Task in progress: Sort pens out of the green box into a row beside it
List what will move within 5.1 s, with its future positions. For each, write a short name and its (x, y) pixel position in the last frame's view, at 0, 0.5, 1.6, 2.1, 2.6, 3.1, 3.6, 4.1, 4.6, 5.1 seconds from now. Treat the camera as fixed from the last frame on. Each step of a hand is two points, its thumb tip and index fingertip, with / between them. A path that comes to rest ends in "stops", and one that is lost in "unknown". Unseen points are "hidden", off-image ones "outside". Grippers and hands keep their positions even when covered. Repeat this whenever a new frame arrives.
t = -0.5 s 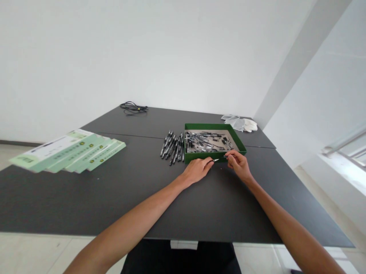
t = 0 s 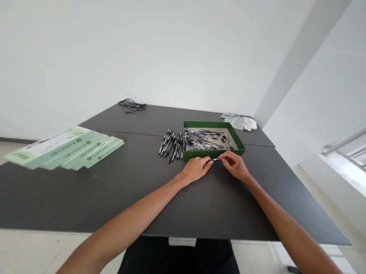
black and clear pen: (214, 160) (213, 160) (213, 165) (214, 165) (214, 154) (166, 125) (179, 129) stops
clear pen cap: (221, 158) (217, 160) (217, 165) (217, 166) (218, 152) (166, 119) (183, 122) hidden hidden hidden
left hand: (213, 162)/(211, 165) (212, 163)/(211, 166) (212, 167)/(212, 167) (212, 167)/(212, 168) (211, 159)/(213, 159) (168, 131)/(174, 134) (170, 133)/(173, 130) (181, 142)/(183, 148) (224, 194)/(228, 197) (214, 182)/(211, 185)
right hand: (222, 160)/(219, 159) (219, 161)/(215, 162) (219, 168)/(214, 165) (218, 168)/(215, 167) (216, 164)/(214, 171) (214, 168)/(214, 175) (214, 169)/(214, 175) (215, 169)/(213, 175) (223, 157)/(220, 161) (213, 146)/(210, 146)

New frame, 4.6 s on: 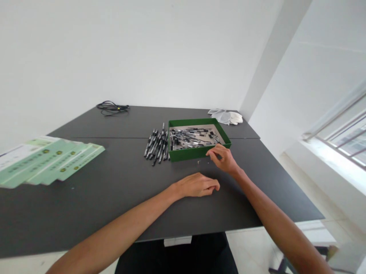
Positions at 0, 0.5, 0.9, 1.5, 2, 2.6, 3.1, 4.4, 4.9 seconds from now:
clear pen barrel with black grip: hidden (196, 141) (195, 123) (209, 147) (205, 158) (208, 168) (207, 170) (200, 163) (200, 161)
thin pen ink refill: hidden hidden hidden hidden hidden hidden hidden (203, 124) (224, 146)
left hand: (212, 190)/(216, 193) (203, 180)/(199, 183) (202, 172)/(199, 176) (202, 160)/(202, 153) (206, 166)/(207, 167) (208, 171)/(199, 178) (208, 174)/(199, 181) (203, 165)/(193, 173) (202, 162)/(192, 171)
right hand: (209, 153)/(207, 158) (200, 144)/(197, 144) (200, 129)/(198, 129) (222, 142)/(221, 144) (208, 153)/(204, 159) (219, 143)/(215, 141) (207, 140)/(206, 140) (207, 128)/(206, 129) (228, 144)/(228, 140)

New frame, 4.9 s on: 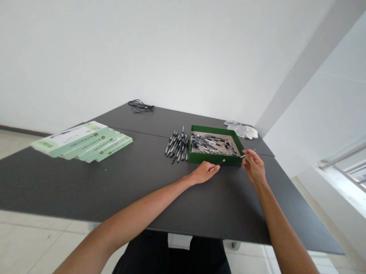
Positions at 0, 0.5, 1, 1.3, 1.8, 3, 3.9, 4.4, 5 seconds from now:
thin pen ink refill: (242, 156) (239, 155) (235, 156) (232, 156) (231, 158) (225, 158) hidden hidden hidden
left hand: (221, 166)/(209, 174) (222, 166)/(211, 175) (222, 167)/(210, 174) (222, 167)/(210, 174) (222, 167)/(210, 174) (223, 166)/(214, 176) (221, 166)/(218, 175) stops
right hand: (246, 154)/(246, 150) (240, 156)/(235, 153) (242, 155)/(235, 150) (239, 156)/(234, 151) (242, 156)/(233, 152) (231, 165)/(226, 152) (236, 160)/(230, 155) (237, 157)/(232, 154) (232, 153)/(229, 157)

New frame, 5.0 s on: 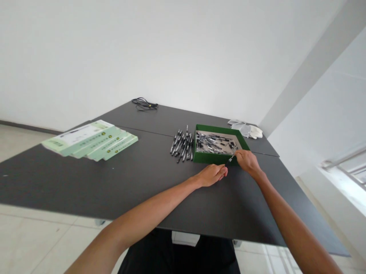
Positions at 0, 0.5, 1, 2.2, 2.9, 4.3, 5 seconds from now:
small silver pen tip: hidden hidden hidden (231, 158) (229, 165) stops
left hand: (227, 168)/(225, 178) (225, 166)/(223, 176) (226, 167)/(223, 178) (226, 166)/(215, 175) (225, 167)/(215, 175) (225, 169)/(217, 173) (225, 170)/(218, 173)
right hand: (237, 154)/(233, 157) (233, 140)/(231, 141) (232, 140)/(231, 141) (234, 161)/(228, 156) (232, 166)/(228, 164) (231, 170)/(229, 164) (231, 167)/(230, 171)

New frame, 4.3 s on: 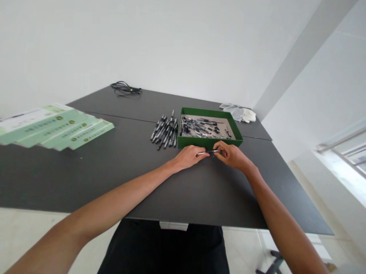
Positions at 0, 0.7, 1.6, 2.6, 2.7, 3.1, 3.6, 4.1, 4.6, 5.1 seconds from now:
right hand: (216, 155)/(213, 149) (215, 152)/(214, 156) (214, 155)/(213, 152) (215, 154)/(215, 156) (214, 155)/(215, 154) (215, 154)/(215, 156) (214, 155)/(214, 154) (215, 154)/(216, 155) (216, 152)/(216, 157) (215, 154)/(215, 152)

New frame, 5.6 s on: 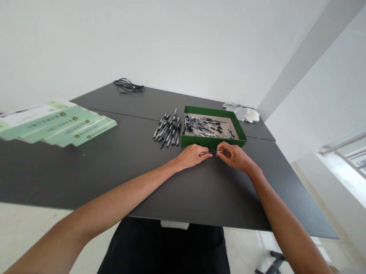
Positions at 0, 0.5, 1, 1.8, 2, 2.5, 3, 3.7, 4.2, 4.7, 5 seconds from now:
clear pen barrel with black grip: (209, 153) (209, 153) (209, 153) (209, 153) (209, 153) (208, 153) (211, 154) (210, 154) (211, 154) (212, 158) (214, 159)
clear pen cap: hidden hidden hidden hidden hidden hidden hidden (212, 129) (232, 153) (223, 158) (221, 160)
right hand: (218, 155)/(218, 152) (218, 154)/(218, 153) (219, 156)/(218, 153) (219, 155)/(218, 154) (218, 155)/(218, 154) (217, 156)/(216, 153) (230, 141)/(225, 142) (213, 131)/(211, 130) (234, 155)/(231, 154) (225, 160)/(222, 160) (223, 162)/(220, 161)

